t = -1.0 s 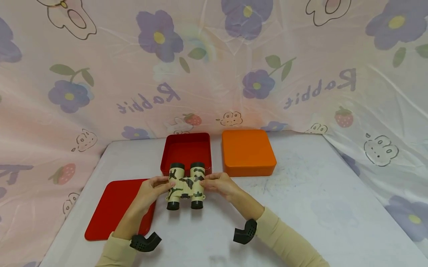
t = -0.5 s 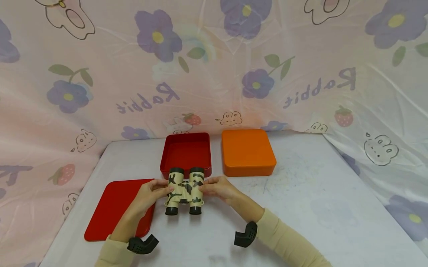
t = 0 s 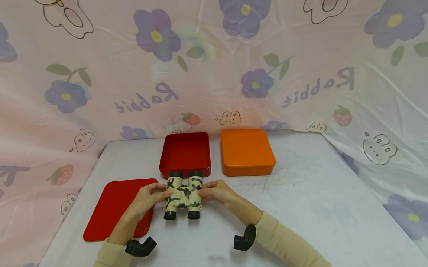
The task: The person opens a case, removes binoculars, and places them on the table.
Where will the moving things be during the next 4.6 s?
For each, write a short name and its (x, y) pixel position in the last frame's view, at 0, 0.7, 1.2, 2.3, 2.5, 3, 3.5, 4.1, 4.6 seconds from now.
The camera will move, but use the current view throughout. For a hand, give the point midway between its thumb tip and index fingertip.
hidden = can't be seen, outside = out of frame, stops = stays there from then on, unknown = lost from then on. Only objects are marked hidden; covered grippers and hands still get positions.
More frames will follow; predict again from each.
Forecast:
left hand: (170, 191) (170, 196) (170, 198) (170, 200) (169, 198) (172, 183) (193, 170) (215, 157) (222, 149)
right hand: (200, 193) (198, 198) (198, 200) (199, 201) (201, 199) (212, 186) (226, 171) (248, 157) (269, 149)

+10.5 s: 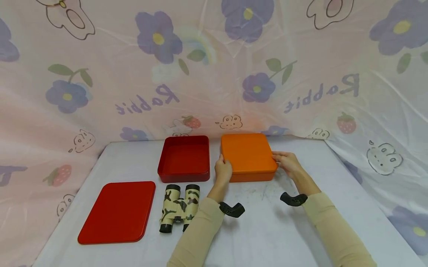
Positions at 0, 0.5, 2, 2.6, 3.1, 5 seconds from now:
orange case lid: (247, 153) (249, 151) (265, 156) (274, 161) (279, 165) (298, 175)
left hand: (225, 157) (226, 153) (242, 161) (251, 168) (256, 173) (272, 184)
right hand: (274, 154) (276, 152) (291, 154) (299, 158) (306, 162) (323, 174)

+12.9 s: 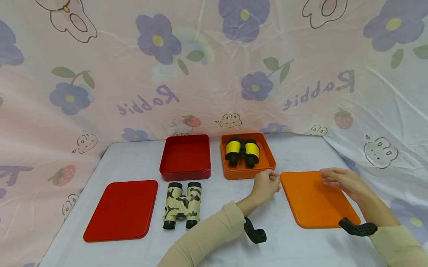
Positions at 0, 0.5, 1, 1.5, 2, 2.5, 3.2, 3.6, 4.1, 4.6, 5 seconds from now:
left hand: (283, 178) (273, 166) (264, 158) (255, 152) (248, 149) (241, 147) (238, 148) stops
right hand: (322, 174) (314, 165) (305, 161) (292, 156) (286, 154) (277, 152) (265, 150) (262, 150) (259, 152) (261, 150) (262, 149)

